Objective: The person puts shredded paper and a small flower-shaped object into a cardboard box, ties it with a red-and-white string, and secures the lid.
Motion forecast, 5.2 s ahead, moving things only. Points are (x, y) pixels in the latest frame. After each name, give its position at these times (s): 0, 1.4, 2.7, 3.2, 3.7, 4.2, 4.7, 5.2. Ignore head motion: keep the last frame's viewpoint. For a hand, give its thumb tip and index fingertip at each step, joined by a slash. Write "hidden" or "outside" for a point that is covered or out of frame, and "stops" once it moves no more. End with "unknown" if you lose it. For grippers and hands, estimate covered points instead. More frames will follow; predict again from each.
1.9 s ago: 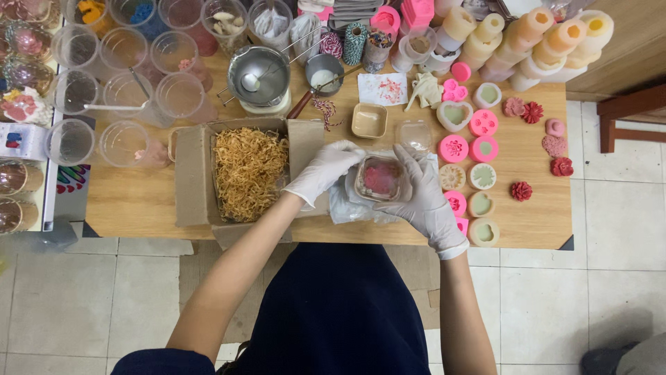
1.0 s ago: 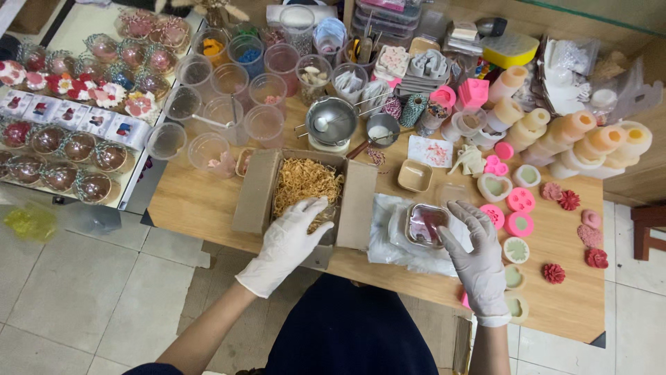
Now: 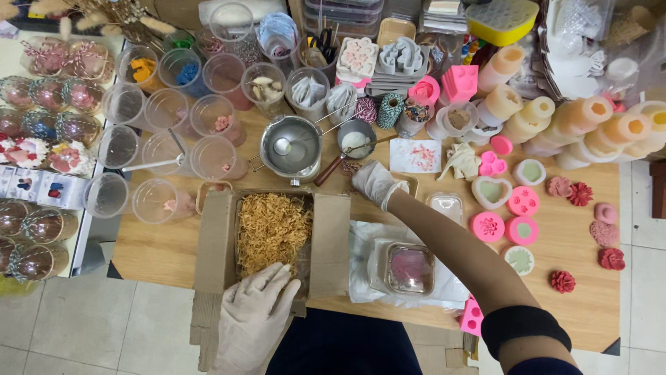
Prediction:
red-and-white string: (352, 168) (464, 258) (406, 281) (390, 283) (382, 301) (389, 339) (422, 344) (450, 325)
left hand: (294, 287)/(288, 271) (449, 261)/(453, 233) (242, 223)/(243, 240) (223, 213)/(224, 219) (229, 224)/(235, 231) (271, 282)/(281, 278) (413, 332)/(414, 337) (364, 299)/(363, 300)
right hand: (366, 179)/(368, 182) (483, 245)/(470, 235) (554, 305)/(565, 303) (530, 315)/(535, 308) (527, 341)/(534, 335) outside/(528, 355) (446, 351)/(429, 323) (532, 349)/(539, 342)

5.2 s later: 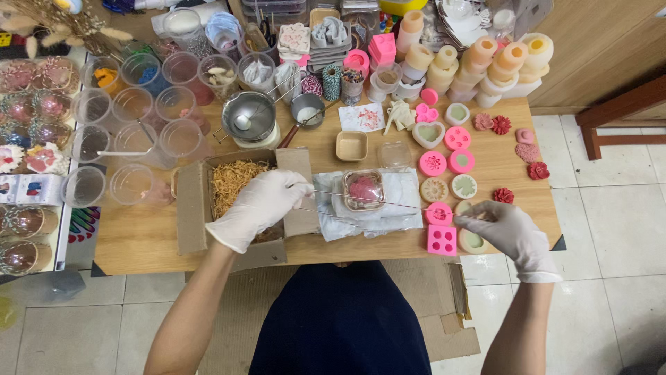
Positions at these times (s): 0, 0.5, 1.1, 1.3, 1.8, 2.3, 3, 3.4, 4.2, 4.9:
small kraft box with clear lid and pink flower: (363, 190) (363, 190) (363, 190) (363, 190) (364, 190) (364, 193) (325, 174) (332, 172) (337, 189) (334, 208)
red-and-white string: (383, 202) (374, 223) (373, 185) (373, 184) (383, 186) (379, 186) (325, 191) (333, 206) (333, 199) (334, 215)
left hand: (307, 188)/(310, 196) (367, 214)/(371, 222) (348, 184)/(336, 182) (347, 180)/(331, 165) (367, 192)/(359, 172) (371, 196)/(368, 187) (324, 171)/(321, 165) (330, 169)/(328, 159) (332, 183)/(341, 178) (337, 205)/(340, 194)
right hand: (458, 219)/(467, 219) (375, 233)/(367, 215) (391, 186)/(393, 185) (388, 184)/(390, 183) (389, 186)/(389, 185) (387, 183)/(386, 176) (335, 212)/(337, 203) (334, 258)/(333, 244) (352, 205)/(345, 194) (371, 198)/(362, 213)

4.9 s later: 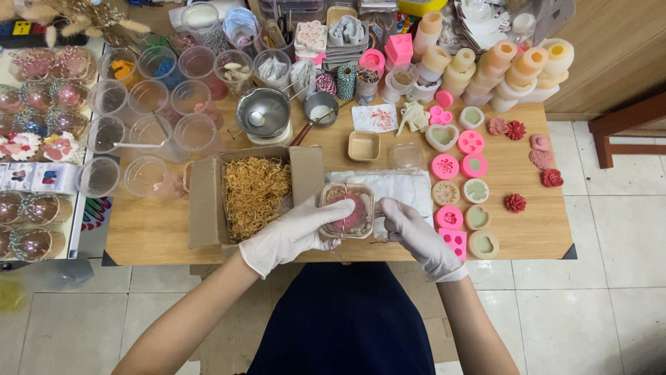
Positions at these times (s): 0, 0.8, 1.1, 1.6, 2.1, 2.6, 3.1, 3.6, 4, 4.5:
small kraft box with clear lid and pink flower: (346, 210) (363, 208) (367, 211) (378, 203) (379, 204) (370, 200) (376, 198) stops
red-and-white string: (346, 217) (361, 209) (366, 212) (378, 206) (376, 206) (367, 202) (375, 199) stops
left hand: (349, 208)/(352, 196) (349, 197)/(349, 190) (354, 201)/(355, 194) (352, 217)/(357, 228) (348, 210)/(353, 216) (355, 189)/(358, 194) (364, 181)/(367, 182) (363, 188)/(350, 184) (363, 192)/(351, 183) (365, 192)/(356, 181)
right hand: (383, 200)/(373, 215) (381, 214)/(387, 219) (386, 211)/(393, 219) (399, 205)/(396, 209) (397, 211)/(390, 206) (383, 213)/(396, 196) (377, 223)/(379, 171) (394, 222)/(391, 167) (401, 192)/(401, 186) (368, 221)/(372, 169)

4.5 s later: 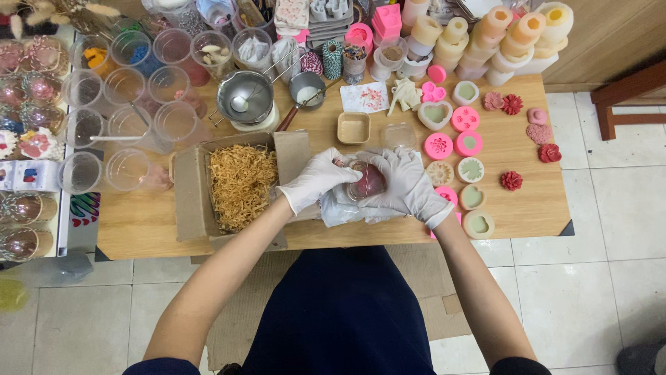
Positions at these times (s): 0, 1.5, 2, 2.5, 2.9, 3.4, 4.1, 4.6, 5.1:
red-and-white string: (364, 181) (386, 185) (385, 161) (385, 155) (387, 158) (387, 158) (391, 158) (387, 160) (380, 166)
left hand: (357, 176)/(348, 166) (361, 133)/(367, 136) (389, 153)/(393, 151) (378, 150)/(386, 151) (381, 156)/(386, 157) (381, 155)/(386, 156) (381, 150)/(386, 151) (377, 164)/(374, 159) (377, 161)/(378, 155)
right hand: (361, 207)/(362, 152) (418, 170)/(420, 151) (399, 111)/(396, 85) (396, 146)/(400, 129) (386, 158)/(381, 142) (388, 158)/(389, 140) (400, 156)/(406, 140) (405, 153)/(393, 138) (388, 170)/(384, 169)

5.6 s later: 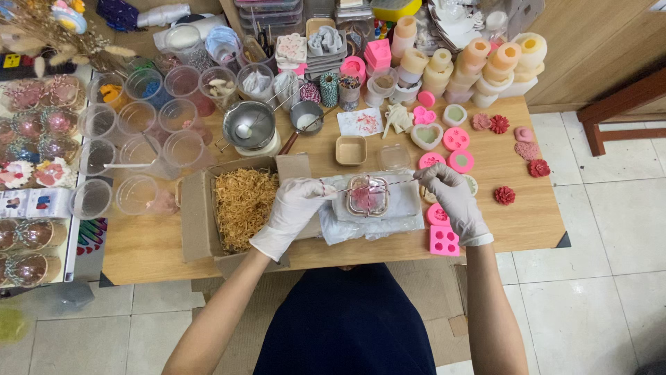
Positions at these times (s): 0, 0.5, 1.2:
left hand: (332, 197)/(325, 197) (320, 210)/(312, 213) (343, 209)/(335, 203)
right hand: (426, 179)/(421, 181) (419, 192)/(418, 191) (395, 192)/(395, 180)

